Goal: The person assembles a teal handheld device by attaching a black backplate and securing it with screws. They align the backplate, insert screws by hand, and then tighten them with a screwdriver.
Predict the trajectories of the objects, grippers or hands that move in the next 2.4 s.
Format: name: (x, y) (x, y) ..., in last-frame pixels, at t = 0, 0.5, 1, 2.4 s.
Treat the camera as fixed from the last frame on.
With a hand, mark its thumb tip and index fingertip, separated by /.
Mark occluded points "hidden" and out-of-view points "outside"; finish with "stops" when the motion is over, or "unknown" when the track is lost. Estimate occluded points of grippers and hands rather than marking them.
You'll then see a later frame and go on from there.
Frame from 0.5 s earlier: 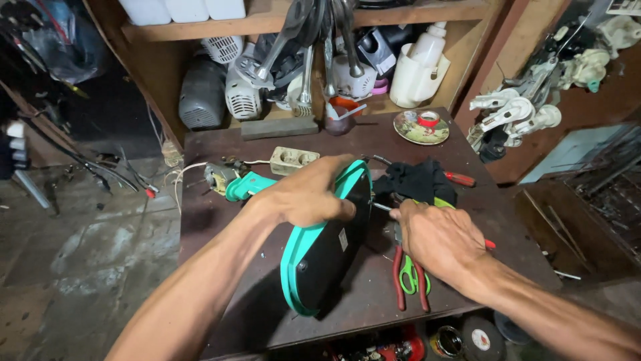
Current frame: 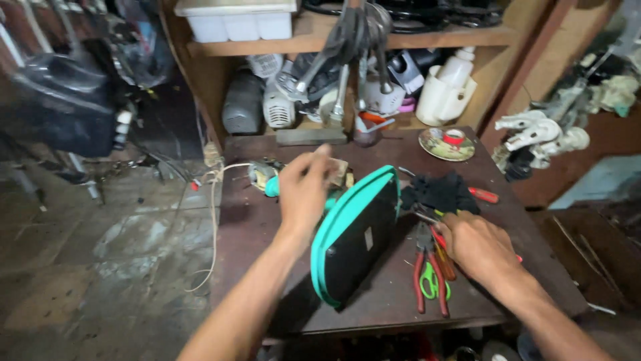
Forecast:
teal fan base with motor and black backplate: (343, 226) (343, 223) (332, 227) (314, 222)
screwdriver with amber handle: (469, 238) (480, 253) stops
left hand: (331, 152)/(340, 165) (315, 183)/(318, 188) (307, 165)/(296, 167) (298, 218)/(271, 191)
right hand: (443, 227)/(444, 230) (414, 218)/(415, 198) (424, 223)/(403, 238) (383, 279)/(385, 253)

